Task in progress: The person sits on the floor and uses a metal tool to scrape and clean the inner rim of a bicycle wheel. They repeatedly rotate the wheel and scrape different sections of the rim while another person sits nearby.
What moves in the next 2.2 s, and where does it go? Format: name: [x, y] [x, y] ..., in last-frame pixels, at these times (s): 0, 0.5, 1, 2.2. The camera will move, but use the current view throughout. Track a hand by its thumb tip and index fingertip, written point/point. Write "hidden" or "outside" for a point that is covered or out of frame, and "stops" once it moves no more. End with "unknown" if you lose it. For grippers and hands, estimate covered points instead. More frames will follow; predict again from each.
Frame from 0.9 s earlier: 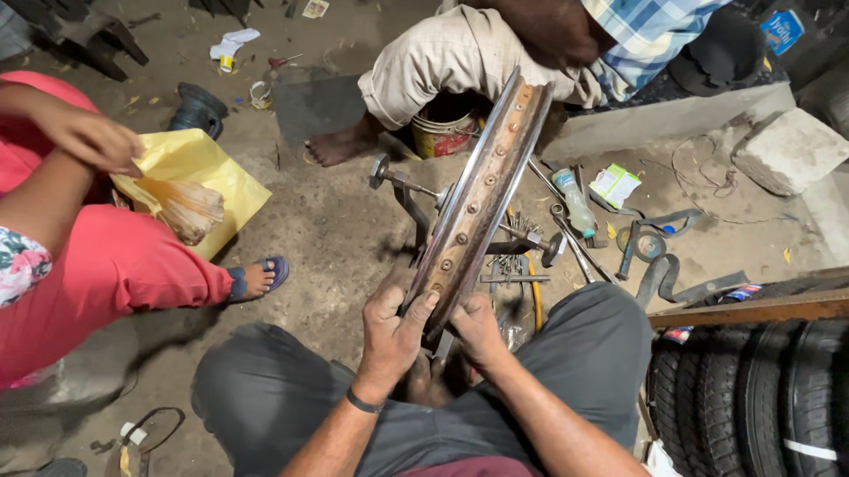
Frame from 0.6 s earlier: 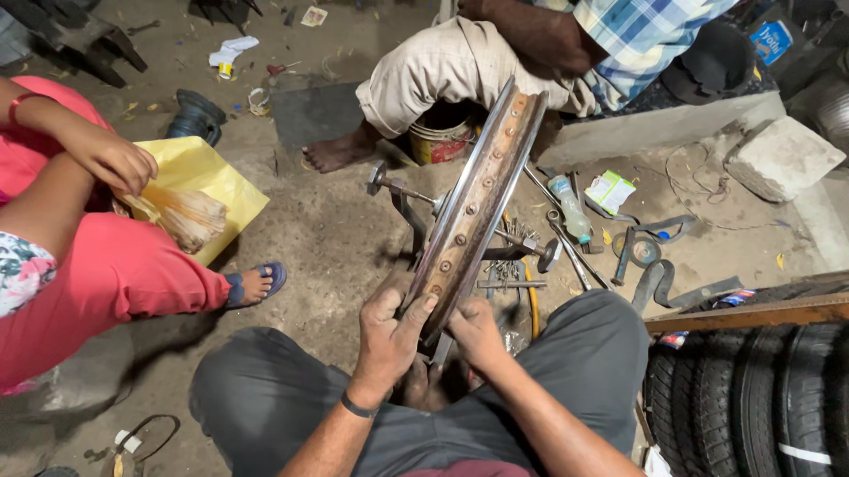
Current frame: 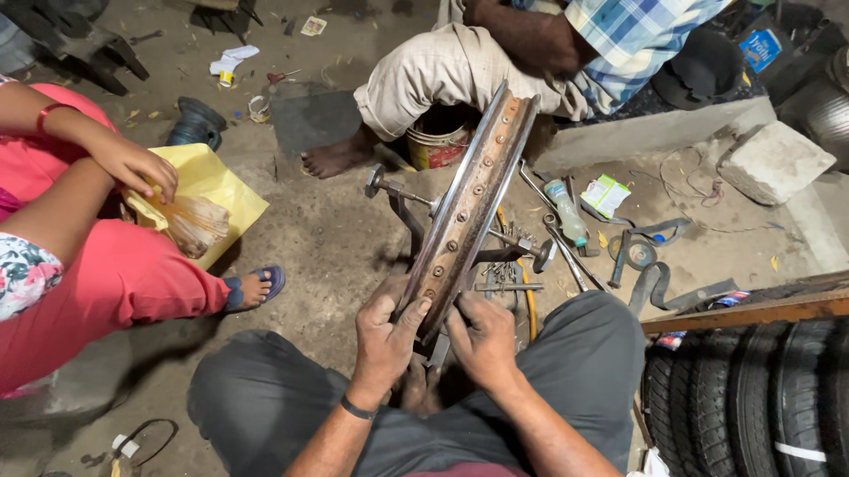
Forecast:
left hand: [427, 301]/[424, 285] [428, 301]/[425, 276] [434, 296]/[434, 271] [441, 283]/[447, 264]
right hand: [449, 309]/[460, 311] [476, 313]/[482, 316] [454, 307]/[454, 295] [452, 315]/[480, 297]

